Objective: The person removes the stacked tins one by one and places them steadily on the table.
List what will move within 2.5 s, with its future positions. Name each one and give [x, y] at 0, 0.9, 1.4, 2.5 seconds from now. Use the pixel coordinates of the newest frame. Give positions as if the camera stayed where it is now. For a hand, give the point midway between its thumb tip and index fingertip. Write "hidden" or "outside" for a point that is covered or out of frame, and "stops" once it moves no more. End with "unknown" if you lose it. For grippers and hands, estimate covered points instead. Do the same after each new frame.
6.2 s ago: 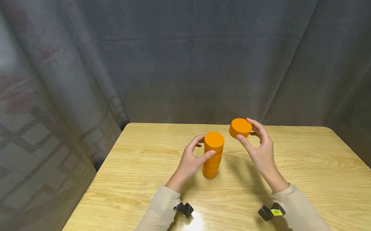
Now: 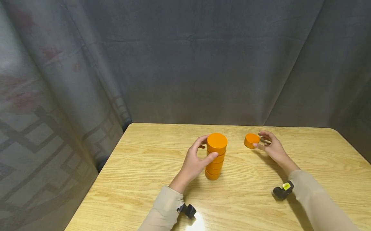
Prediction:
right hand: [261, 138] [263, 136] [261, 135] [252, 137]

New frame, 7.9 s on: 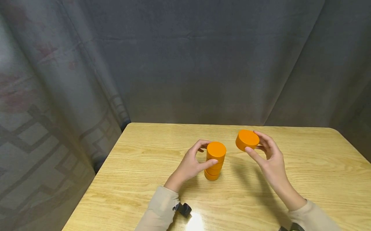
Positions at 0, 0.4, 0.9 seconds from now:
round orange tin: [247, 141] [251, 142] [257, 142]
right hand: [255, 141] [258, 143] [264, 143]

